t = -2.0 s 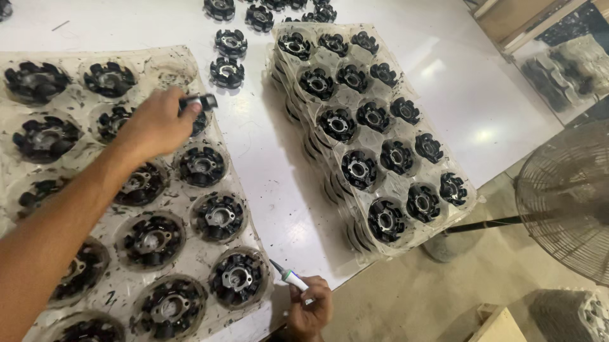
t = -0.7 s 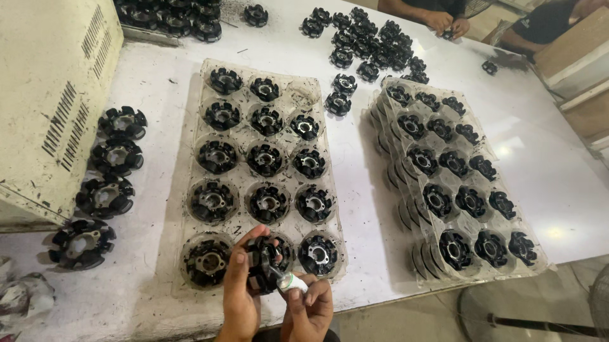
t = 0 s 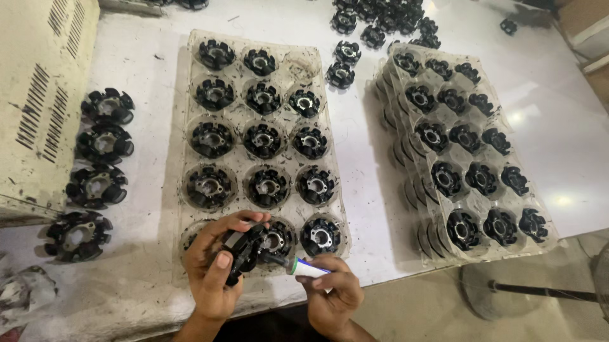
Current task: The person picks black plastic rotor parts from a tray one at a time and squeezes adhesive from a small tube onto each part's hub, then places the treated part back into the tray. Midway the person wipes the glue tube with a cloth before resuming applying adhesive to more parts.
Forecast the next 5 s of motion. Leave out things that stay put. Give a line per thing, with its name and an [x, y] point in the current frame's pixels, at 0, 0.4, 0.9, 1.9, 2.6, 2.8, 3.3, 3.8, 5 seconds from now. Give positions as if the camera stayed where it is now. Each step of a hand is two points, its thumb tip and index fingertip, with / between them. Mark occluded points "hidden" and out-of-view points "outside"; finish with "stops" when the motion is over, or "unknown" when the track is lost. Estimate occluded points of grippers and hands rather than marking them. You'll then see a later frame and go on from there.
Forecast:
black rotor part: [243, 251] [255, 250] [256, 253] [255, 245] [255, 240] [253, 239] [252, 237] [236, 236] [189, 245]
white and blue adhesive tube: [309, 270] [306, 287] [307, 287] [309, 283] [306, 272] [307, 271] [308, 272] [325, 277] [349, 254]
left hand: [227, 253]/[245, 226] [254, 264]/[265, 234] [260, 265]/[271, 235] [247, 253]/[259, 226] [222, 236]/[250, 218] [222, 235]/[250, 220] [223, 232]/[250, 220] [202, 230]/[232, 217] [147, 235]/[180, 222]
right hand: [301, 273]/[320, 281] [312, 292]/[318, 301] [315, 299]/[320, 301] [317, 289]/[323, 298] [311, 272]/[322, 288] [308, 271]/[323, 288] [309, 271]/[323, 288] [324, 280]/[338, 293] [346, 260]/[352, 267]

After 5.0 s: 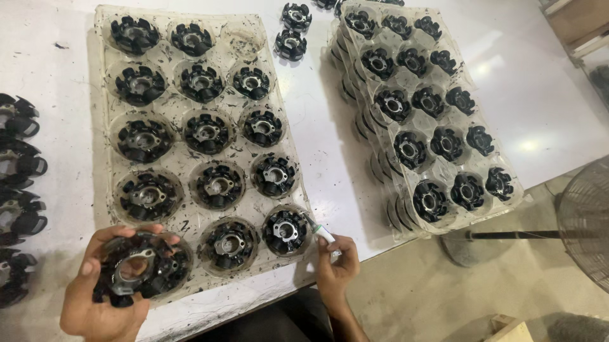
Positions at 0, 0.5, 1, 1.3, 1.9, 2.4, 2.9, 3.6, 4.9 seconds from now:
black rotor part: [133, 268] [199, 107] [237, 36] [239, 39] [240, 38] [240, 38] [240, 38] [240, 38] [218, 19]
white and blue adhesive tube: [324, 236] [313, 248] [307, 261] [304, 265] [314, 250] [228, 279] outside hidden hidden
clear plastic tray of rotors: [205, 144] [205, 144] [205, 144] [205, 144] [205, 144] [205, 144] [205, 144] [217, 139] [218, 160]
left hand: [89, 259]/[130, 236] [181, 80]/[194, 81] [231, 7]/[224, 12] [225, 24]/[225, 16] [263, 219]/[269, 208] [238, 291]/[223, 271] [7, 334]/outside [159, 219]/[148, 193] [217, 58]/[202, 51]
right hand: [322, 242]/[329, 248] [309, 253]/[318, 262] [303, 264]/[311, 276] [302, 267]/[309, 280] [310, 254]/[319, 265] [239, 282]/[253, 274] [266, 288]/[268, 284] [301, 246]/[296, 264] [356, 251]/[343, 273]

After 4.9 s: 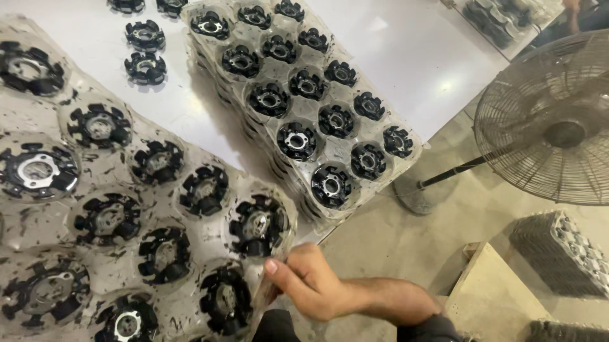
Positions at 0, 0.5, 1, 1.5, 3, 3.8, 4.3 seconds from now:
black rotor part: [29, 68] [182, 27] [273, 2] [270, 10] [287, 3] stops
clear plastic tray of rotors: [105, 220] [251, 94] [298, 105] [299, 104] [309, 78] stops
left hand: [79, 105]/[60, 102] [155, 62]/[140, 50] [202, 3]/outside [183, 1]/[168, 7] [175, 216]/[168, 188] outside outside
right hand: [275, 263]/[274, 288] [439, 122]/[416, 135] [437, 160]/[421, 156] [424, 177]/[408, 171] [404, 209]/[416, 208] outside outside

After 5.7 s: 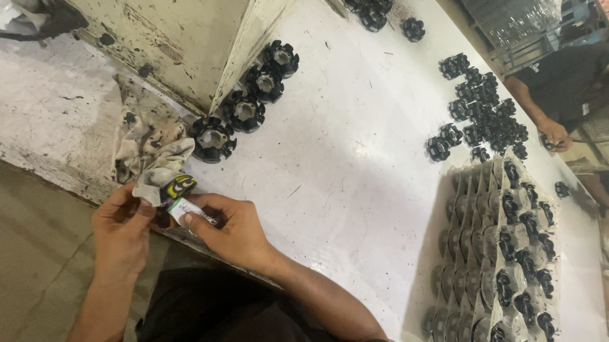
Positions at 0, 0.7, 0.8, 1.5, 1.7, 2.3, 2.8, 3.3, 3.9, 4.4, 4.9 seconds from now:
white and blue adhesive tube: [187, 213] [199, 229] [199, 232] [211, 242] [212, 244] [218, 249] [222, 246] [224, 248] [225, 255] [226, 257] [231, 253]
stained cloth rag: [152, 150] [166, 179] [170, 181] [197, 185] [201, 187] [210, 182] [215, 183] [216, 185] [218, 188] [225, 188] [230, 187]
left hand: [148, 201]/[146, 184] [155, 217]/[149, 206] [157, 213]/[152, 207] [185, 214]/[181, 206] [187, 215]/[185, 208] [196, 215]/[194, 209] [198, 213]/[197, 206] [204, 215]/[202, 211] [203, 216]/[203, 213] [207, 217]/[205, 214] [213, 221]/[207, 215]
right hand: [186, 218]/[185, 207] [211, 235]/[204, 222] [212, 238]/[205, 226] [216, 254]/[216, 248] [216, 251]/[210, 245] [224, 251]/[211, 259] [220, 261]/[212, 253] [218, 262]/[210, 255] [234, 254]/[230, 255] [232, 254]/[230, 268] [224, 267]/[218, 261]

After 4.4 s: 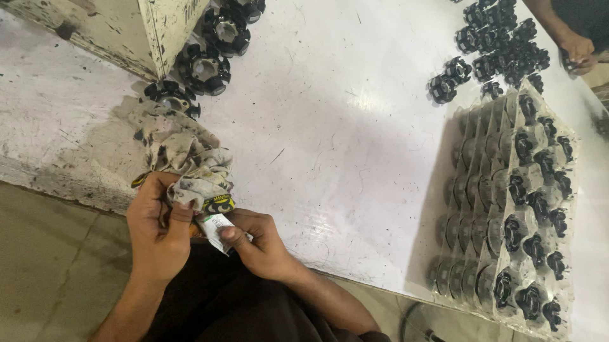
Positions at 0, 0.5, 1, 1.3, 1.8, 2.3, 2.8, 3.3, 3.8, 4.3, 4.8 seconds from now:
white and blue adhesive tube: [218, 231] [223, 226] [226, 233] [230, 234] [229, 237] [235, 243] [234, 246] [236, 250] [256, 258] [255, 258] [256, 248]
stained cloth rag: [190, 163] [191, 164] [195, 169] [206, 174] [206, 172] [217, 180] [217, 177] [231, 186] [252, 195] [256, 198] [254, 187]
left hand: [188, 194]/[187, 191] [195, 197]/[188, 192] [205, 203]/[196, 199] [200, 210]/[195, 194] [197, 204]/[193, 189] [210, 210]/[207, 199] [198, 201]/[203, 198] [210, 208]/[219, 194] [248, 229]/[239, 212] [256, 231]/[241, 215] [236, 194]/[241, 179]
right hand: [223, 228]/[226, 241] [217, 242]/[211, 235] [220, 241]/[215, 248] [228, 245]/[219, 239] [237, 247]/[233, 244] [252, 250]/[235, 255] [242, 269]/[254, 237] [238, 283]/[249, 269] [254, 275]/[265, 273] [250, 264]/[278, 251] [250, 286]/[263, 273]

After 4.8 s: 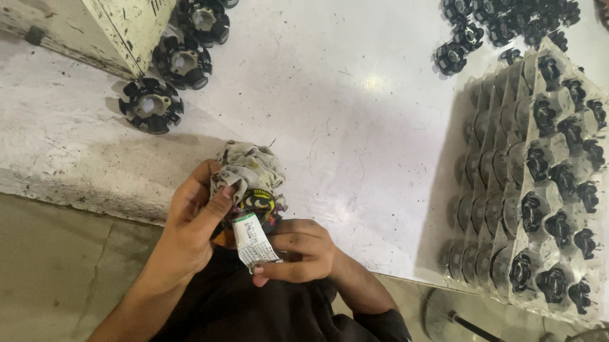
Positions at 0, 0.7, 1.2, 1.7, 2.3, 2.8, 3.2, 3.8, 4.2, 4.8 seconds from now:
white and blue adhesive tube: [253, 241] [267, 246] [269, 222] [272, 222] [282, 196] [258, 212] [262, 206] [263, 220] [254, 220] [259, 218]
stained cloth rag: [247, 181] [241, 181] [238, 177] [240, 186] [235, 174] [235, 171] [235, 181] [236, 175] [232, 177] [231, 171]
left hand: [229, 189]/[234, 173] [253, 226]/[231, 206] [229, 200]/[223, 190] [227, 211]/[220, 204] [222, 205]/[219, 190] [222, 217]/[223, 186] [213, 221]/[214, 200] [210, 218]/[217, 191] [204, 209]/[204, 188] [202, 211]/[207, 186]
right hand: [250, 279]/[260, 267] [274, 235]/[292, 208] [282, 222]/[280, 222] [272, 222]/[280, 217] [283, 201]/[283, 189] [257, 218]/[257, 205] [252, 213]/[250, 203] [270, 226]/[257, 219] [254, 223]/[259, 216] [270, 226]/[251, 217]

